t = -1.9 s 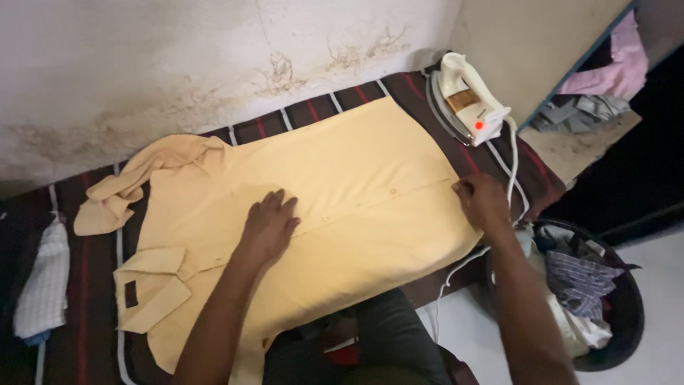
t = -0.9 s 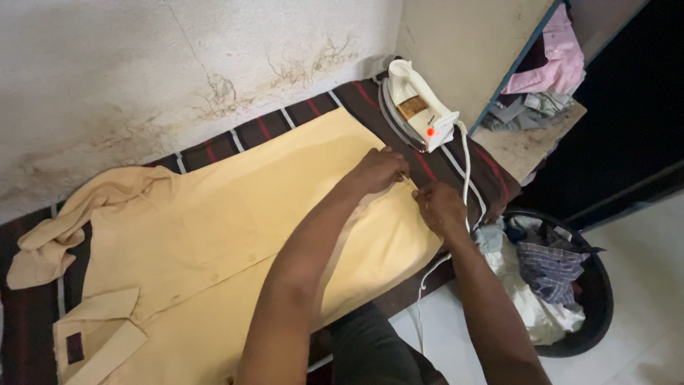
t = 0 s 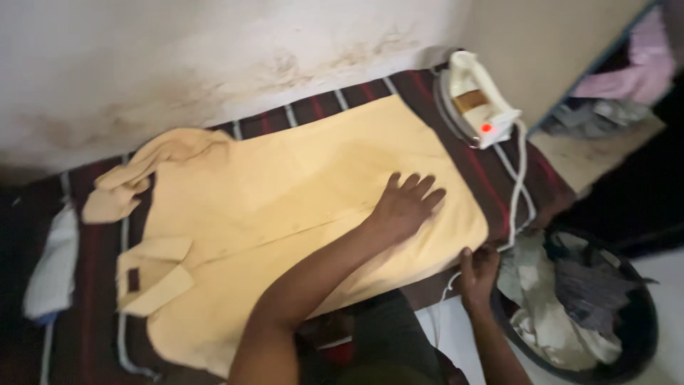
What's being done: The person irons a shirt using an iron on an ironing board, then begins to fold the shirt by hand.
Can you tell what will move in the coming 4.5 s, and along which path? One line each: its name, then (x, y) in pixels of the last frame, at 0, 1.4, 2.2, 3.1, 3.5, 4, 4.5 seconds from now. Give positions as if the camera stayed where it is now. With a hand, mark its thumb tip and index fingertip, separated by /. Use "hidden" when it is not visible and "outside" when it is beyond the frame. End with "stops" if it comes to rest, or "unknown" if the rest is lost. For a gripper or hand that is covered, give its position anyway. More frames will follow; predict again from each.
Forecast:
pale yellow shirt: (315, 219) (300, 205) stops
white electric iron: (472, 102) (472, 102) (472, 102) (461, 97) (463, 99) (409, 130) (389, 123)
left hand: (427, 218)/(438, 193) (263, 236)/(222, 214) (272, 166)/(249, 144) (284, 166)/(262, 140) (300, 170)/(279, 142) (297, 170)/(271, 143) (288, 165)/(259, 143)
right hand: (467, 249)/(480, 242) (347, 217)/(359, 180) (300, 153)/(305, 121) (451, 74)/(474, 61) (458, 77)/(474, 67) (404, 109)/(419, 96) (382, 108)/(388, 96)

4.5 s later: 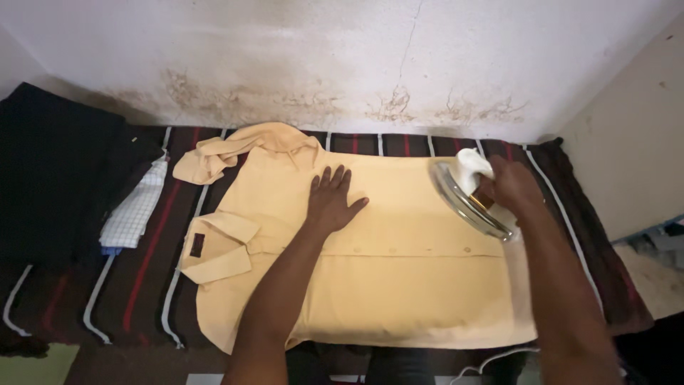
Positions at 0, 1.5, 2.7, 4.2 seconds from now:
white electric iron: (476, 195) (418, 185) (407, 176) (586, 267)
left hand: (367, 201)/(347, 171) (341, 180)/(324, 159) (335, 180)/(322, 158) (348, 184)/(338, 158)
right hand: (478, 181)/(488, 171) (403, 177)/(422, 162) (394, 153)/(419, 152) (581, 240)/(607, 248)

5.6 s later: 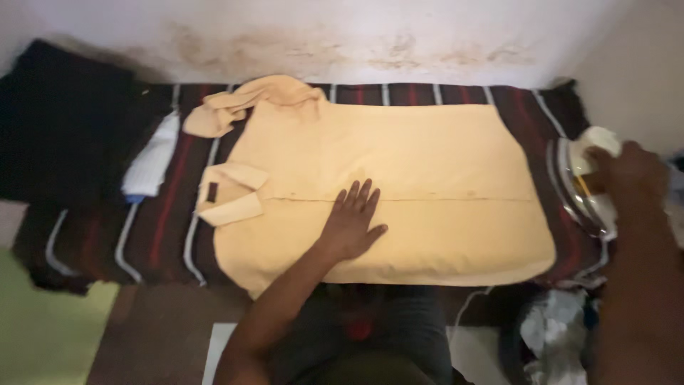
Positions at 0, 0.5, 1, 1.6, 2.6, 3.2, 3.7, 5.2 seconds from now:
pale yellow shirt: (379, 195) (380, 190) (384, 186) (384, 186) (385, 189) (388, 186) (392, 183) (379, 106)
left hand: (385, 226)/(376, 190) (219, 209)/(188, 207) (224, 180)/(228, 186) (263, 188)/(236, 180) (263, 189)/(253, 185) (274, 191)/(264, 181) (263, 185)/(261, 175) (197, 132)/(191, 112)
right hand: (582, 163)/(616, 158) (516, 192)/(542, 191) (509, 184)/(541, 192) (511, 188)/(534, 189) (511, 186)/(530, 186) (521, 182)/(534, 183) (531, 180)/(538, 186) (603, 136)/(600, 144)

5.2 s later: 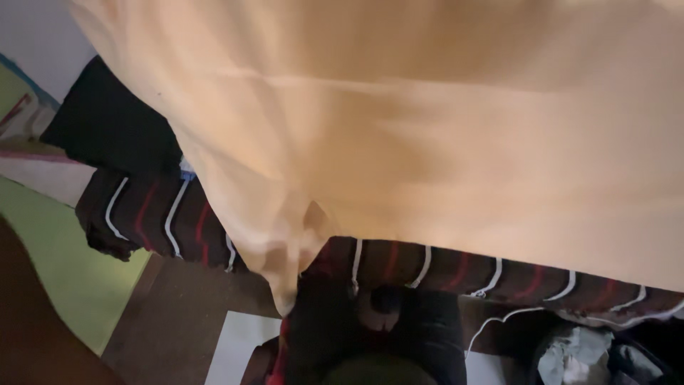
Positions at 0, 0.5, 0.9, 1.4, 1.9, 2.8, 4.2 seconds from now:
pale yellow shirt: (417, 118) (246, 77) (385, 31) (412, 226) (423, 229) (404, 147) (397, 147)
left hand: (252, 123)/(248, 106) (254, 102)/(245, 81) (223, 63)/(206, 34) (265, 190)/(264, 169) (294, 182)/(290, 171) (254, 123)/(241, 91) (283, 178)/(273, 151)
right hand: (645, 166)/(641, 174) (630, 178)/(627, 185) unknown

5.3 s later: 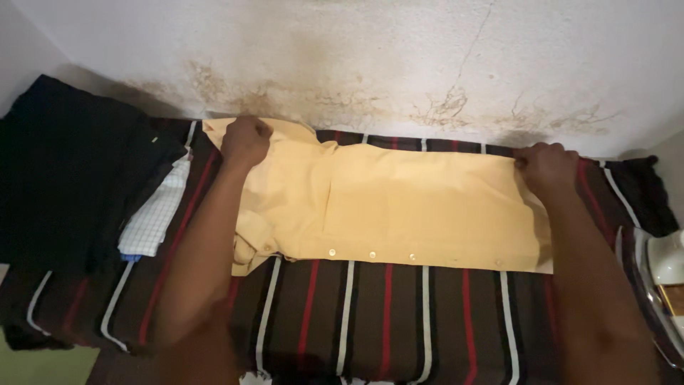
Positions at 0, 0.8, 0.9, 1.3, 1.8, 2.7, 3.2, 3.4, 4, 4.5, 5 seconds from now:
pale yellow shirt: (390, 205) (374, 254) (372, 260) (372, 262) (378, 260) (393, 259) (394, 232) (386, 226) (383, 223) (386, 231) (381, 235)
left hand: (269, 130)/(265, 129) (233, 323)/(227, 319) (233, 322)/(222, 314) (229, 217)/(217, 232) (228, 232)/(225, 222) (364, 231)/(371, 214) (337, 163)/(335, 156) (333, 150)/(333, 145) (261, 179)/(232, 165) (240, 192)/(229, 199) (221, 195)/(215, 196)
right hand: (519, 162)/(519, 155) (562, 317)/(561, 303) (549, 326)/(554, 315) (535, 327)/(536, 313) (542, 252)/(536, 245) (531, 309)/(533, 296) (562, 191)/(565, 187) (526, 170)/(533, 167) (521, 274)/(525, 245) (541, 307)/(533, 289) (543, 340)/(544, 325)

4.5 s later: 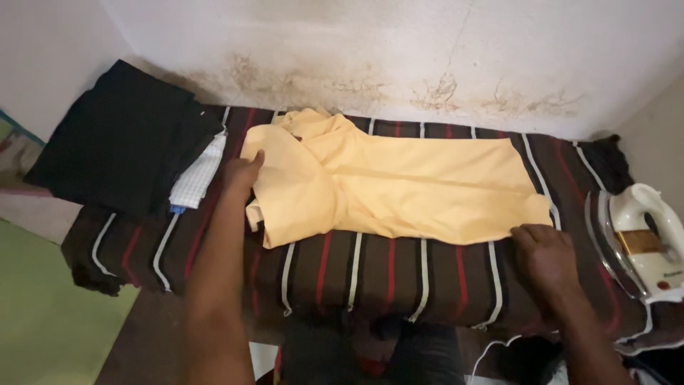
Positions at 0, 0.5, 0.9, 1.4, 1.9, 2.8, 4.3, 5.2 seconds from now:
pale yellow shirt: (390, 187) (386, 189) (389, 202) (399, 218) (401, 227) (396, 233) (399, 208) (394, 220)
left hand: (264, 155)/(253, 164) (248, 157)/(241, 159) (177, 279)/(183, 263) (261, 367)/(265, 357) (307, 344)/(303, 338) (282, 144)/(276, 163) (306, 88)/(287, 75) (269, 279)/(248, 272)
right hand: (520, 246)/(514, 231) (521, 271)/(522, 257) (534, 279)/(535, 269) (568, 293)/(568, 290) (551, 333)/(554, 324) (509, 198)/(517, 183) (506, 131)/(519, 129) (502, 307)/(530, 286)

